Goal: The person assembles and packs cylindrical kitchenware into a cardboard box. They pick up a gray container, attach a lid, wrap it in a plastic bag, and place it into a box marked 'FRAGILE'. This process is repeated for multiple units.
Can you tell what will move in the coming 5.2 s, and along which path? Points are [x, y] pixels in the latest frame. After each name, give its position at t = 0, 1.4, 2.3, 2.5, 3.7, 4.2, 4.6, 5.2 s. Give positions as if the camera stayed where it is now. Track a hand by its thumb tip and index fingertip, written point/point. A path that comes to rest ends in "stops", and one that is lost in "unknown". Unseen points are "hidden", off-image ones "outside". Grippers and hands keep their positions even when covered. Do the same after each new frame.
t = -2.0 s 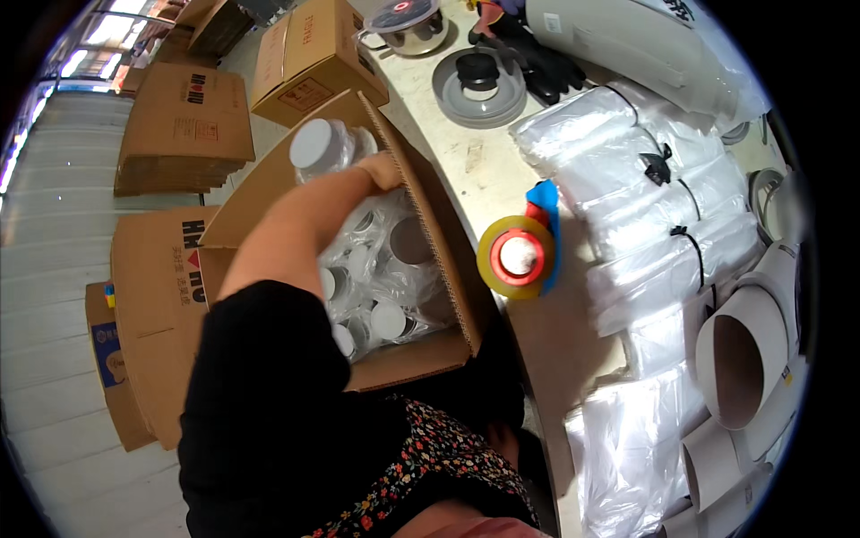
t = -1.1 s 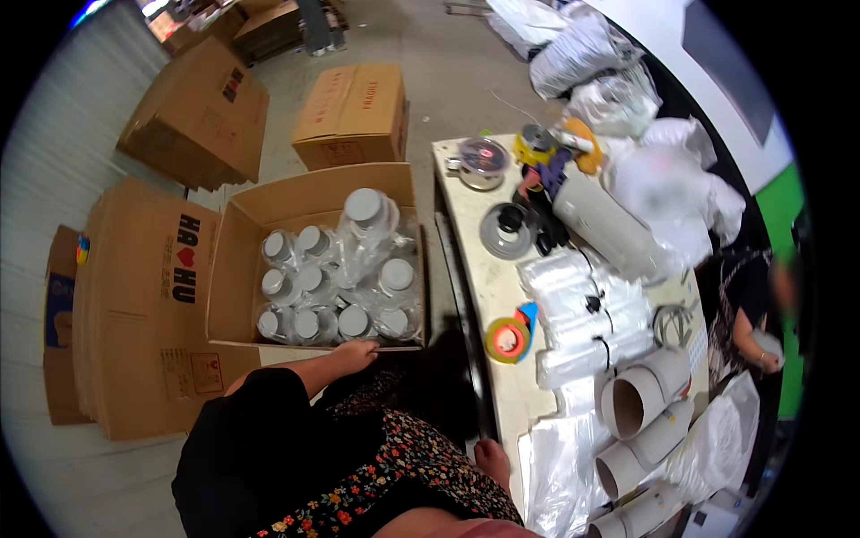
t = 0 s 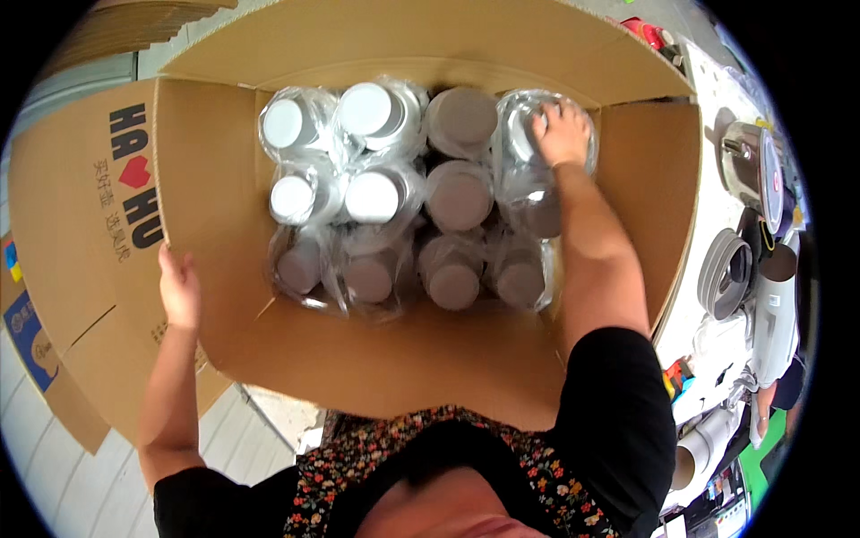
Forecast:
cardboard box of wrapped flasks: [410, 208] [433, 185] [428, 181] [425, 178] [419, 173] [418, 187] [418, 187] [410, 186]
blue and red tape dispenser: [675, 383] [675, 383] [675, 383] [675, 383] [435, 201] [394, 206] [527, 228] [543, 229]
left hand: [186, 257]/[169, 241] [445, 2]/outside [385, 210]/[398, 185] [376, 204]/[390, 181] [420, 185]/[416, 184] [364, 189]/[368, 185] [533, 213]/[515, 207] [549, 218]/[526, 215]
right hand: [535, 121]/[541, 105] [508, 232]/[515, 209] [516, 177]/[522, 151] [493, 235]/[508, 205] [504, 227]/[518, 200] [455, 190]/[430, 192] [604, 230]/[597, 237] [584, 208]/[550, 207]

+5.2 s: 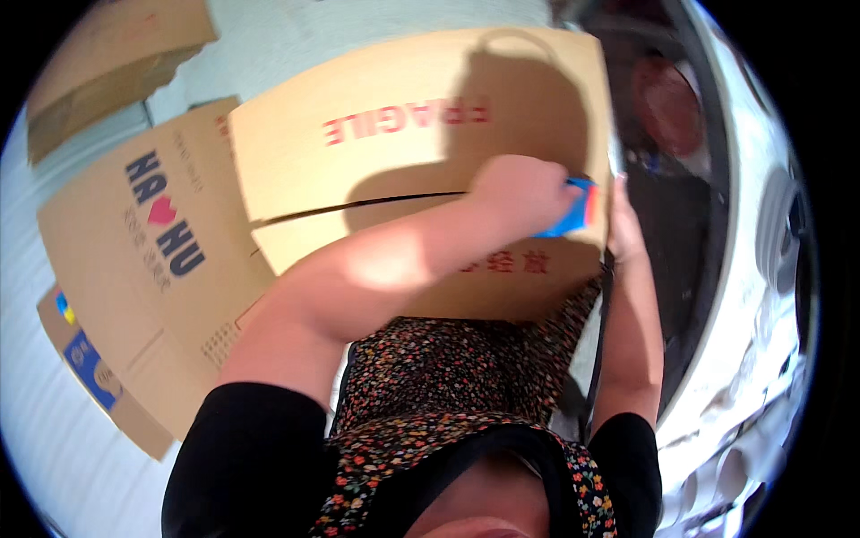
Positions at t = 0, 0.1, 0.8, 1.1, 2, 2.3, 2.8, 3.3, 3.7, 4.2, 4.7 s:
cardboard box of wrapped flasks: [430, 182] [432, 182] [369, 186] [363, 189] [306, 283] hidden hidden hidden hidden hidden hidden
blue and red tape dispenser: [571, 208] [581, 212] [255, 218] [315, 198] hidden hidden [232, 51] [210, 279] [157, 388] [163, 380] [113, 405]
empty HAOHU cardboard box: [148, 262] [148, 262] [148, 262] [148, 262] [148, 262] [148, 262] [148, 262] [148, 262] [148, 262] [118, 355] [85, 448]
left hand: [572, 196]/[548, 195] [582, 201]/[559, 197] [252, 217]/[247, 218] [326, 191]/[327, 194] [244, 326]/[247, 315] [218, 256]/[227, 234] [210, 71]/[220, 64] [208, 290]/[212, 285] [154, 408]/[161, 394] [163, 393]/[164, 386] [111, 421]/[102, 401]
right hand: [621, 173]/[585, 178] [629, 172]/[593, 171] [410, 164]/[407, 129] [405, 169]/[408, 133] [708, 215]/[676, 195] unknown

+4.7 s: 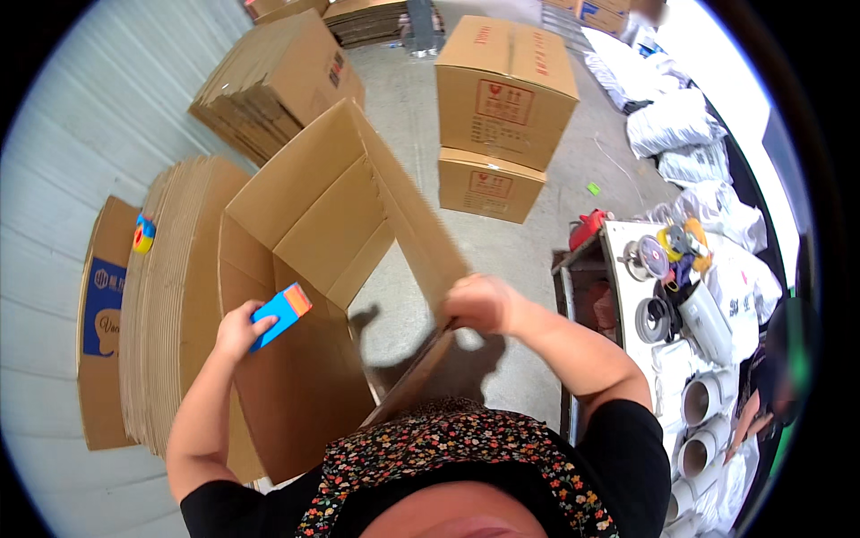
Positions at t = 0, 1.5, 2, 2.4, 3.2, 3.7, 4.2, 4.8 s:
blue and red tape dispenser: [278, 316] [428, 239] [416, 259] [433, 304] [527, 305] [353, 302] [306, 332] [413, 357]
empty HAOHU cardboard box: [336, 289] [448, 305] [445, 315] [447, 312] [436, 319] [445, 328] [442, 341] [474, 259]
left hand: [274, 320]/[261, 305] [416, 242]/[414, 232] [414, 247]/[407, 252] [417, 304]/[418, 298] [524, 302]/[513, 300] [349, 304]/[344, 298] [325, 326]/[331, 332] [361, 354]/[361, 347]
right hand: [459, 327]/[462, 315] [496, 377]/[499, 368] [501, 332]/[509, 311] [485, 304]/[482, 301] [553, 314]/[549, 321] [561, 300]/[562, 310] [572, 328]/[569, 342] [551, 417]/[547, 421]

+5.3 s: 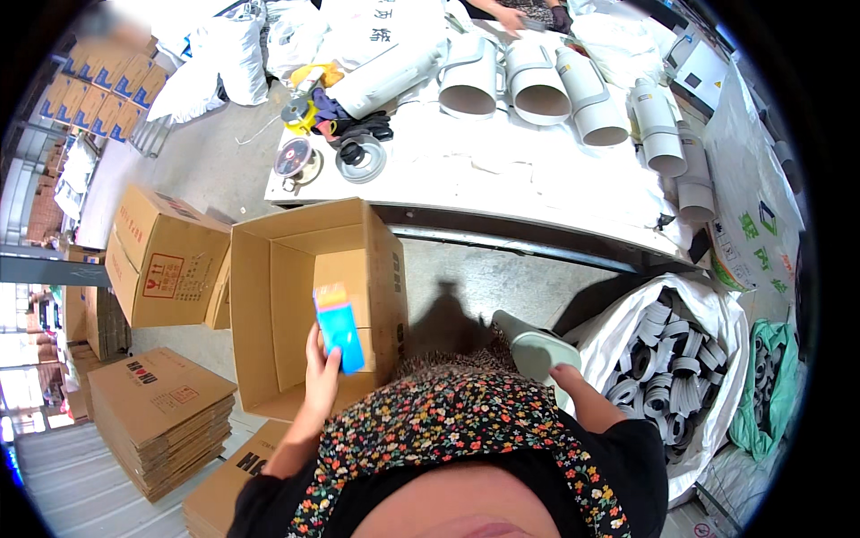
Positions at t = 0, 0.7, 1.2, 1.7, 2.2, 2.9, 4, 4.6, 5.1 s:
blue and red tape dispenser: [339, 331] [448, 179] [432, 176] stops
pale green stool: [540, 352] [559, 356] hidden hidden hidden hidden hidden hidden hidden
left hand: [339, 348]/[318, 322] [459, 191]/[457, 182] [483, 259]/[475, 261] [500, 291]/[491, 296] [585, 231]/[590, 228] [611, 397]/[608, 393] [597, 358]/[597, 351] [585, 361]/[585, 360] [566, 393]/[559, 377]
right hand: [548, 371]/[553, 374] [523, 356]/[522, 359] [567, 308]/[568, 311] [608, 328]/[603, 332] [630, 276]/[623, 274] [648, 384]/[642, 376] [635, 352]/[632, 343] [631, 358]/[628, 347] [629, 379]/[628, 366]

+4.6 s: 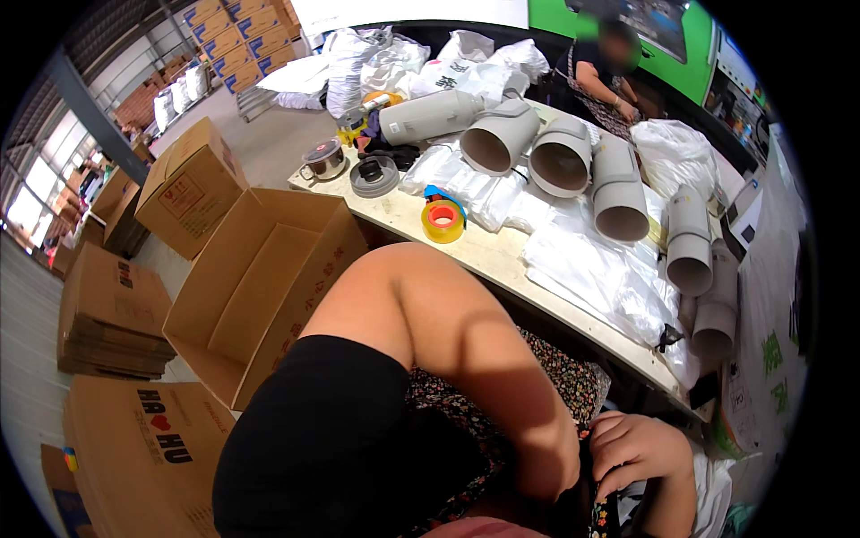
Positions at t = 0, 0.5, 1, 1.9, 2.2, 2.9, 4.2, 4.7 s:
empty HAOHU cardboard box: [262, 282] [262, 282] [290, 293] [349, 303] [348, 241] stops
gray flask shell with handle: [427, 117] [427, 117] [427, 117] [427, 117] [432, 116] [437, 124] [619, 339] [619, 339]
left hand: [528, 492]/[529, 491] [462, 516]/[466, 489] [366, 246]/[351, 226] [415, 322]/[417, 317] [426, 126]/[431, 138] [395, 152]/[405, 147] [576, 300]/[583, 266] [781, 261]/[795, 268]
right hand: [599, 505]/[602, 488] [582, 537]/[591, 516] [609, 405]/[605, 407] [494, 266]/[492, 255] [492, 268]/[492, 262] [478, 280]/[477, 276] [774, 332]/[777, 340] unknown

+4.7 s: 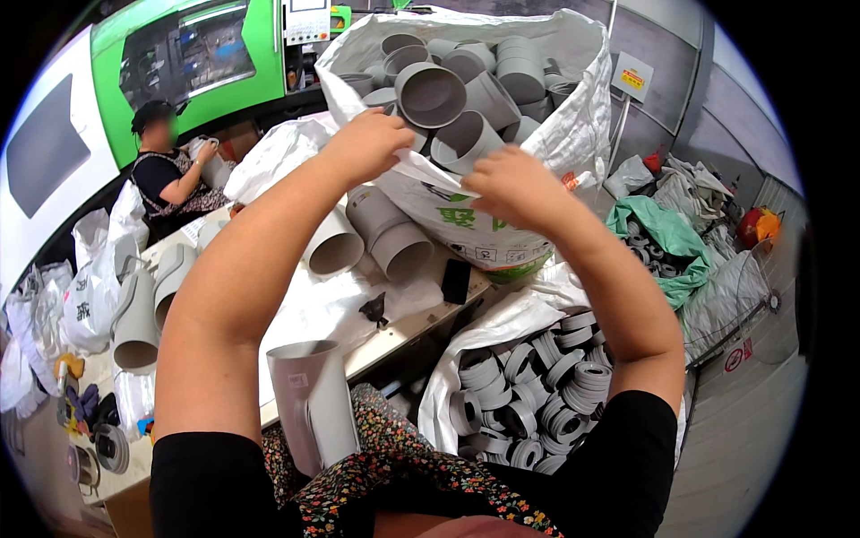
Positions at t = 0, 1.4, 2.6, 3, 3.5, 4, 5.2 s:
gray flask shell with handle: [313, 403] [313, 403] [268, 434] [314, 412] [322, 394] [342, 393] [307, 418]
white sack of gray caps: [470, 134] [479, 140] [487, 215] stops
gray cup-shaped cap: hidden [434, 138] [391, 414] [349, 476] hidden hidden hidden
white sack of gray base rings: [531, 383] [531, 383] [531, 383] [531, 383] [534, 395] [547, 403] [546, 429]
left hand: [388, 157]/[409, 142] [412, 193]/[414, 191] [209, 444]/[215, 442] [257, 434]/[236, 414] [291, 433]/[271, 411] [307, 434]/[290, 414] [254, 433]/[254, 429]
right hand: [483, 194]/[484, 181] [516, 196]/[508, 173] [415, 418]/[407, 393] [382, 443]/[370, 449] [540, 320]/[538, 323] [559, 364]/[551, 366] [514, 454]/[524, 431]

